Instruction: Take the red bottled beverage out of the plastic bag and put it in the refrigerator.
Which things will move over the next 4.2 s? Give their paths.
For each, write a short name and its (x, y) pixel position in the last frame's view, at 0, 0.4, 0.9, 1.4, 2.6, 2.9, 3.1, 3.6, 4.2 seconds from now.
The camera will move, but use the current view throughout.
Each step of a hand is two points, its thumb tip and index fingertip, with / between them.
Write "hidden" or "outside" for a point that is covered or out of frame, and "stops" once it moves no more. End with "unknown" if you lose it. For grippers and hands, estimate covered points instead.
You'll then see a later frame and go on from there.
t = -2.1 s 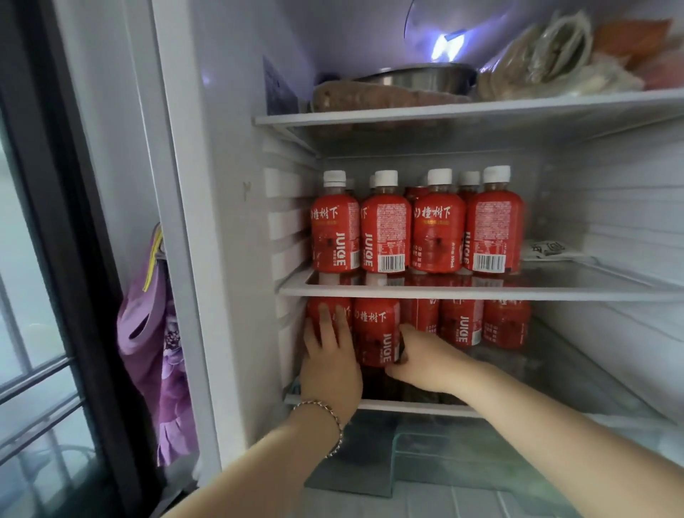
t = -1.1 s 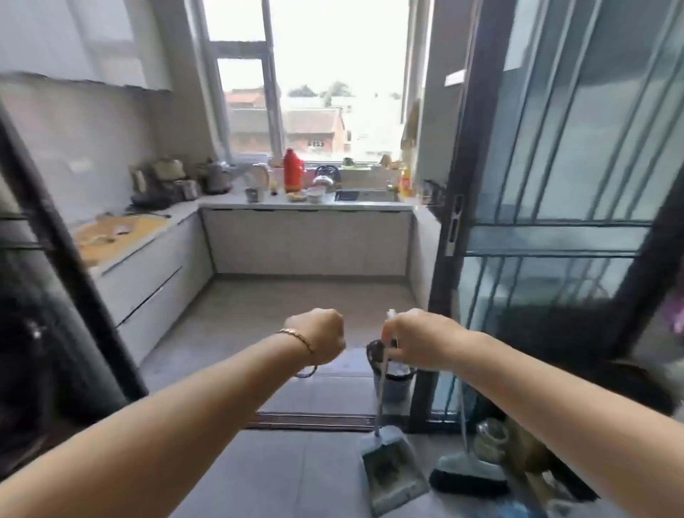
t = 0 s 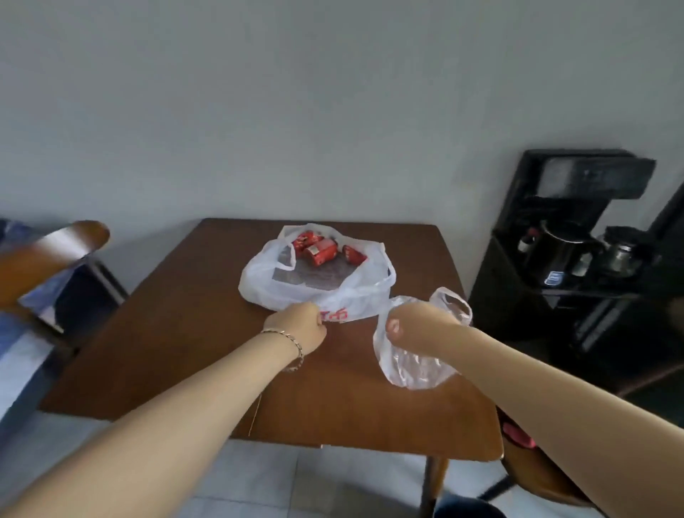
red juice bottle with white cap: (306, 241) (306, 241) (298, 238) (301, 251) hidden hidden hidden hidden (285, 279)
red juice bottle with white cap: (322, 252) (322, 252) (312, 258) (320, 283) (309, 285) (315, 281) (315, 280) (318, 283) (315, 269)
red juice bottle with white cap: (354, 254) (354, 254) (354, 254) (354, 254) (354, 254) (346, 255) (354, 259) (362, 271) (342, 266)
left hand: (319, 317)/(318, 327) (282, 268)/(285, 271) (295, 245)/(298, 239) (307, 262)/(298, 255) (307, 268)/(308, 262) (312, 270)/(313, 261) (312, 269)/(314, 261) (307, 266)/(306, 269) (320, 257)/(307, 250)
right hand: (389, 324)/(389, 330) (324, 272)/(322, 277) (302, 259)/(302, 243) (305, 270)/(314, 258) (302, 284)/(311, 267) (329, 259)/(324, 253) (335, 260)/(326, 248) (336, 263)/(334, 258) (332, 234)/(340, 238)

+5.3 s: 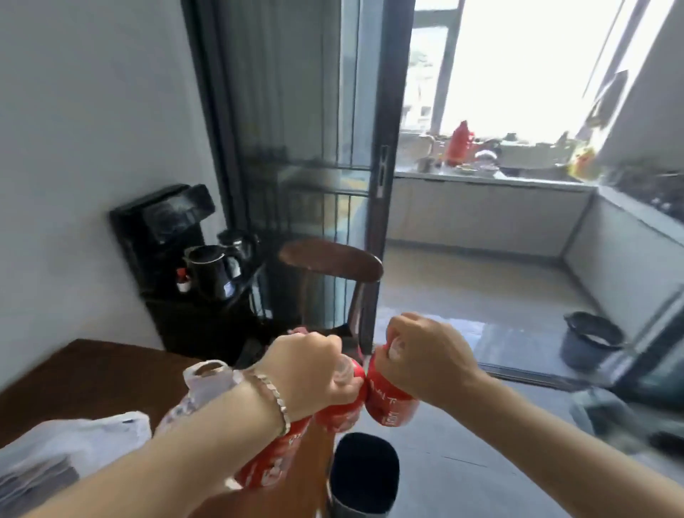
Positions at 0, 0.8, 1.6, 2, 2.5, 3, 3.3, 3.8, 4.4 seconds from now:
red juice bottle with white cap: (274, 446) outside outside outside outside outside outside hidden hidden
red juice bottle with white cap: (341, 395) outside outside outside outside hidden hidden hidden hidden
red juice bottle with white cap: (391, 389) outside hidden hidden hidden hidden hidden hidden hidden
left hand: (373, 369)/(340, 355) outside outside unknown
right hand: (376, 337)/(385, 336) outside unknown

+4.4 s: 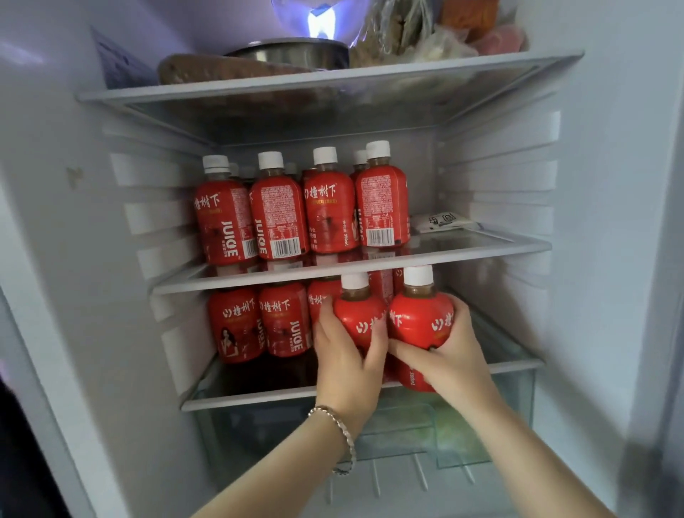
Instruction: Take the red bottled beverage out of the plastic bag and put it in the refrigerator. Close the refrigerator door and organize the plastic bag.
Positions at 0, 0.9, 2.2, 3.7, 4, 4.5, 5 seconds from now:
red juice bottle with white cap: (360, 324) (370, 309) (370, 309) (370, 309) hidden hidden hidden
red juice bottle with white cap: (421, 329) (421, 295) (440, 318) (440, 318) hidden hidden hidden
red juice bottle with white cap: (325, 304) (327, 310) (325, 329) (325, 329) hidden hidden hidden
gray refrigerator door with magnets: outside outside outside hidden hidden hidden (255, 316)
left hand: (383, 318)/(332, 283) (345, 363)/(342, 302) unknown
right hand: (380, 345)/(426, 291) (369, 317)/(452, 273) unknown

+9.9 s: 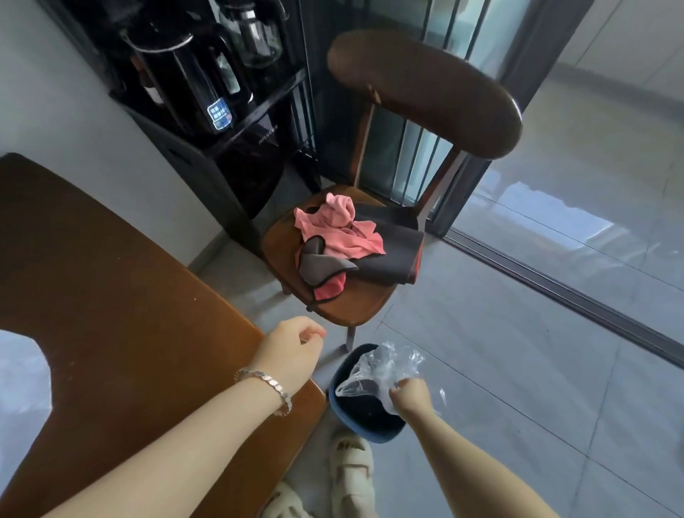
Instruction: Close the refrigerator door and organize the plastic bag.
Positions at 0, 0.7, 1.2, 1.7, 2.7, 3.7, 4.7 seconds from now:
small clear plastic bag: (383, 376) (360, 416) hidden hidden hidden hidden hidden
large white printed plastic bag: (19, 401) (19, 401) (19, 401) (111, 392) (204, 367) (256, 329) (393, 357)
left hand: (312, 328)/(325, 327) (265, 344)/(274, 353) outside outside outside outside (412, 432)/(394, 354)
right hand: (399, 388)/(399, 397) (357, 343)/(357, 347) outside/(4, 357) (10, 467)/(16, 447) outside outside (397, 421)/(412, 418)

